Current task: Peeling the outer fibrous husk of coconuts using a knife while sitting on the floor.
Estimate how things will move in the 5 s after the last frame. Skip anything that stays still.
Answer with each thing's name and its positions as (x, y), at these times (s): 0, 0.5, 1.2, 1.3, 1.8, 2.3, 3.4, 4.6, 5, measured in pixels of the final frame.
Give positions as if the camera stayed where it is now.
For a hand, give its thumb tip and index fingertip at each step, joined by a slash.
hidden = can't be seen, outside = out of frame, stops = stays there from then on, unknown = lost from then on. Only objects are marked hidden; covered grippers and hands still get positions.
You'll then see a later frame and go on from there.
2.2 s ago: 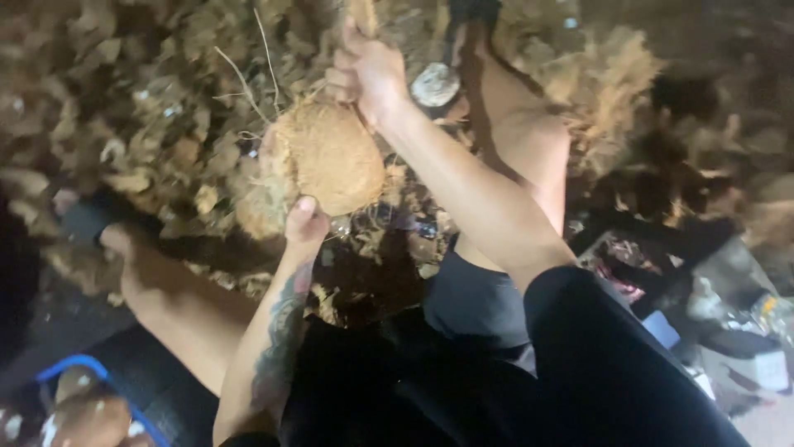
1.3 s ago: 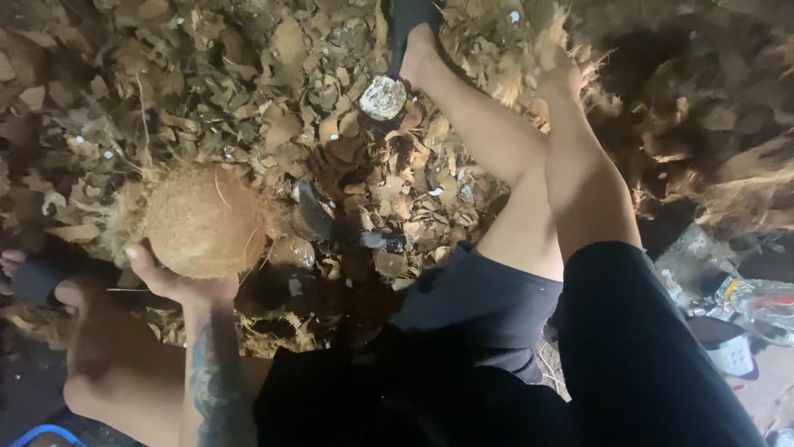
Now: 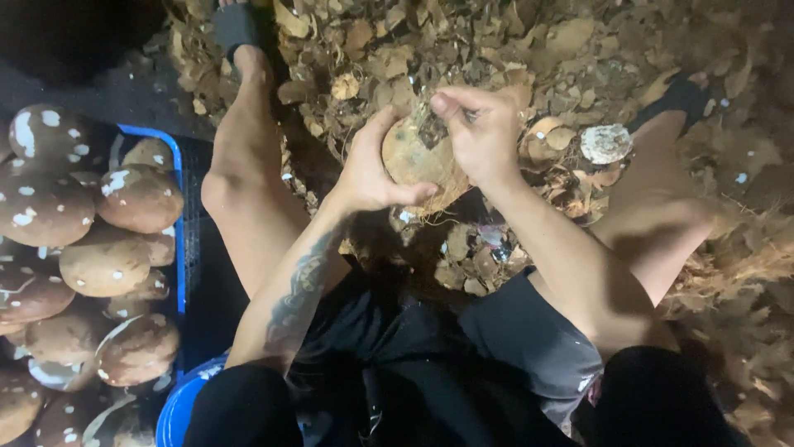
round brown coconut: (424, 161) (418, 177) (456, 184) (455, 190) (501, 176) (456, 169) (433, 153) (422, 191) (415, 195)
fibrous husk tuft: hidden hidden hidden hidden (553, 72) (486, 75) (779, 221) hidden hidden
left hand: (436, 197)/(416, 120) (413, 206)/(424, 131) (411, 207)/(459, 122) (425, 209)/(475, 131) (477, 173)/(475, 140) (460, 166)/(450, 133) (411, 147)/(423, 115) (384, 169)/(413, 167) (380, 169)/(416, 172)
right hand: (429, 94)/(429, 91) (437, 120)/(426, 127) (586, 28)/(554, 115) (541, 55)/(525, 141) (660, 22)/(619, 70) (464, 114)/(476, 132) (790, 233)/outside (480, 172)/(480, 177) (441, 206)/(452, 182)

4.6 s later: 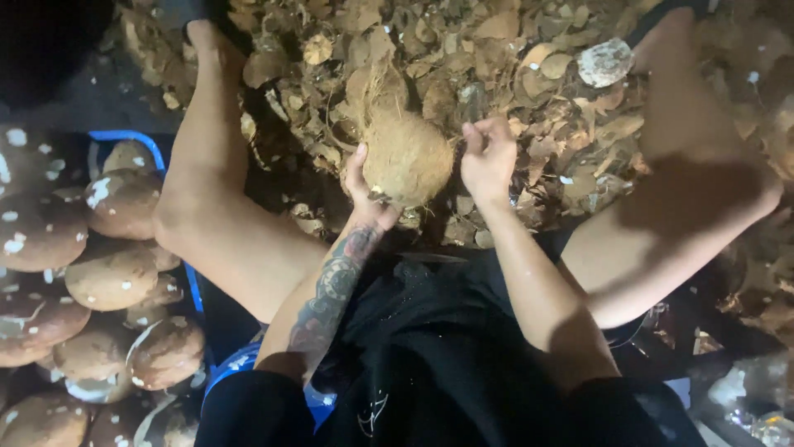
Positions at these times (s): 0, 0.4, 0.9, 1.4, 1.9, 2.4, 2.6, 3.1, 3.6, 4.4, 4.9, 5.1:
round brown coconut: (406, 159) (396, 168) (405, 173) (403, 176) (402, 165) (411, 173) (410, 181) (410, 191) (411, 184) (411, 191) (411, 188) (409, 179)
left hand: (359, 144)/(394, 133) (355, 145)/(397, 139) (375, 169)/(389, 161) (361, 175)/(394, 161) (389, 156)/(387, 147) (415, 195)/(404, 132) (417, 209)/(409, 140) (417, 225)/(417, 151) (418, 207)/(410, 146) (417, 222)/(417, 150) (418, 223)/(412, 153) (415, 200)/(399, 137)
right hand: (465, 128)/(465, 135) (423, 178)/(431, 150) (472, 141)/(471, 142) (449, 153)/(449, 159) (418, 185)/(419, 181) (438, 157)/(442, 155) (471, 137)/(473, 139) (442, 152)/(446, 153) (416, 187)/(415, 177) (461, 145)/(465, 146) (442, 151)/(444, 149) (451, 146)/(448, 143)

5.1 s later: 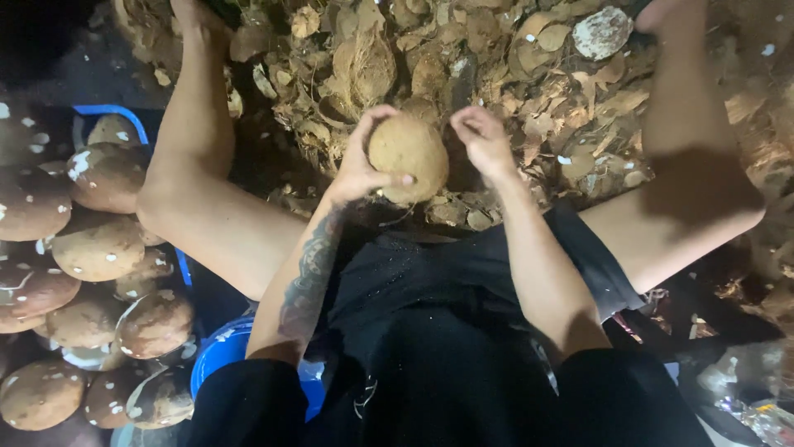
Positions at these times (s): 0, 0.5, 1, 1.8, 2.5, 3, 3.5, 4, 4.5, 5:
round brown coconut: (408, 158) (405, 162) (404, 154) (395, 148) (402, 127) (401, 144) (409, 158) (400, 158) (398, 172) (392, 137)
left hand: (413, 180)/(399, 113) (410, 190)/(405, 118) (402, 179)/(396, 109) (372, 144)/(390, 114) (385, 102)/(369, 90) (385, 127)/(389, 107) (389, 158)/(403, 113) (377, 158)/(396, 109) (367, 172)/(402, 116) (344, 123)/(382, 107)
right hand: (453, 126)/(450, 122) (426, 140)/(432, 134) (448, 133)/(440, 123) (446, 109)/(439, 96) (452, 118)/(441, 112) (410, 145)/(421, 110) (478, 119)/(473, 111) (467, 127)/(464, 125) (457, 130)/(453, 124) (438, 132)/(429, 120)

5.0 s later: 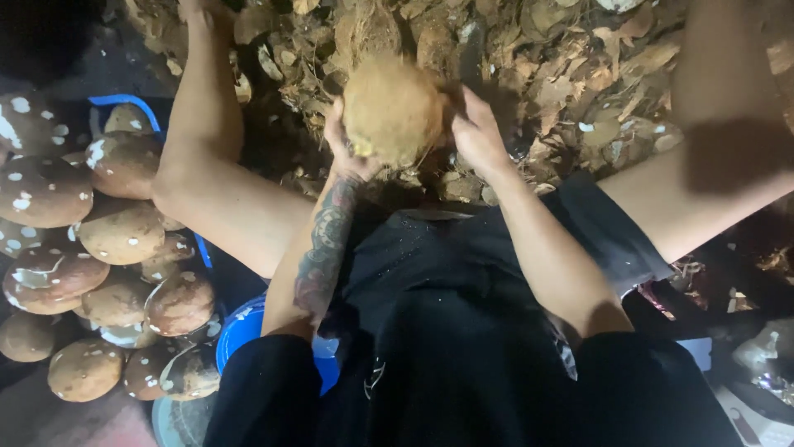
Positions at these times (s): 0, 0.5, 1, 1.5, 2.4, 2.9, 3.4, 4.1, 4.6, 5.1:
left hand: (343, 101)/(382, 81) (361, 90)/(382, 77) (365, 101)/(395, 90) (356, 102)/(385, 86) (346, 95)/(388, 85) (369, 93)/(389, 81) (376, 88)/(383, 74) (399, 106)/(369, 88) (401, 108)/(381, 81) (343, 100)/(384, 81)
right hand: (439, 99)/(429, 88) (424, 114)/(425, 74) (491, 73)/(493, 76) (439, 95)/(438, 95) (501, 77)/(500, 59) (410, 131)/(414, 89) (450, 103)/(438, 90) (481, 88)/(469, 79) (436, 95)/(434, 98) (446, 98)/(439, 79)

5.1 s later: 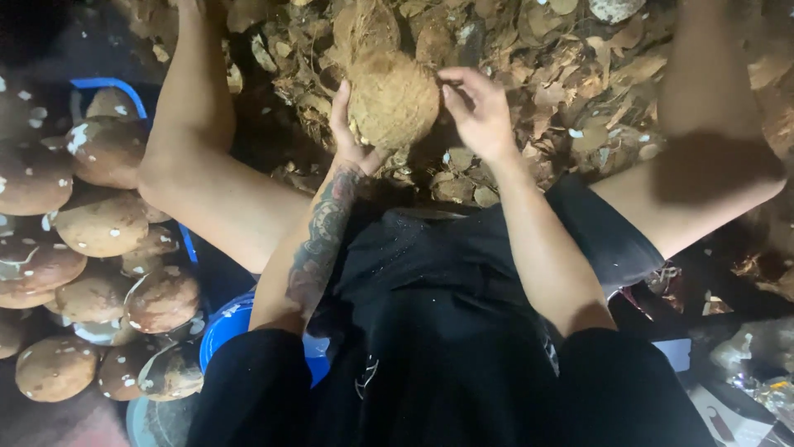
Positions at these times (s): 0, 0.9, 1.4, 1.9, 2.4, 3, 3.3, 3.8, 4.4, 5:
round brown coconut: (393, 99) (412, 105) (450, 104) (436, 111) (444, 105) (377, 90) (313, 55) (300, 54) (389, 91) (388, 94)
curved dark-bladed knife: (470, 47) (470, 47) (470, 47) (470, 47) (470, 47) (470, 47) (470, 47) (470, 47) (470, 47) (480, 74)
large oval husk chunk: (366, 30) (366, 30) (366, 30) (366, 30) (366, 30) (366, 30) (368, 49) (369, 45) (429, 91) (418, 94)
left hand: (344, 87)/(385, 73) (384, 87)/(398, 71) (393, 85)/(389, 74) (403, 90)/(404, 89) (364, 72)/(363, 65) (370, 80)/(353, 61) (281, 68)/(280, 38) (256, 70)/(275, 41) (376, 89)/(368, 52) (373, 89)/(360, 58)
right hand: (447, 94)/(442, 74) (456, 83)/(432, 64) (474, 75)/(445, 74) (468, 77)/(441, 75) (483, 74)/(454, 71) (422, 66)/(410, 72) (392, 22)/(395, 10) (391, 56)/outside (436, 145)/(451, 68) (489, 138)/(493, 104)

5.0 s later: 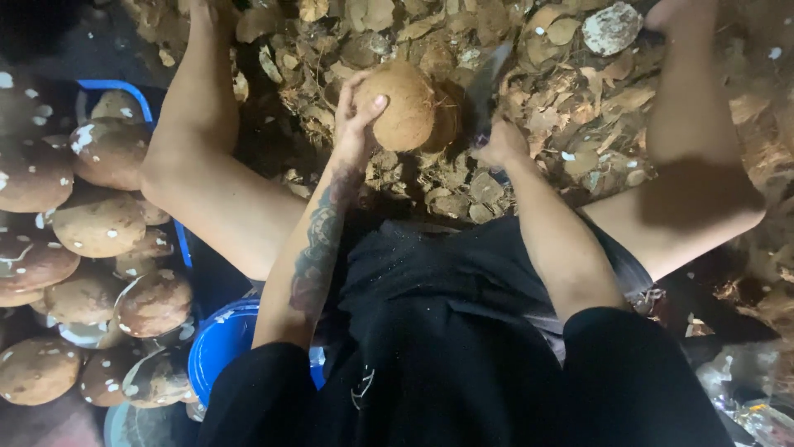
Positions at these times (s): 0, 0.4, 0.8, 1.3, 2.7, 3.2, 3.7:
round brown coconut: (397, 107) (401, 103) (396, 99) (399, 99) (402, 105) (389, 97) (374, 77)
curved dark-bladed knife: (485, 89) (566, 92) (483, 142) (483, 149) (436, 134) (421, 133) (445, 114)
left hand: (382, 102)/(370, 71) (395, 89)/(374, 69) (377, 86)/(365, 71) (380, 89)/(365, 72) (402, 77)/(392, 65) (352, 69)/(382, 68) (328, 62)/(363, 52)
right hand: (492, 152)/(497, 120) (510, 141)/(518, 132) (458, 203)/(459, 199) (453, 227)/(454, 223) (436, 204)/(436, 202) (442, 201)/(446, 207) (453, 178)/(452, 179)

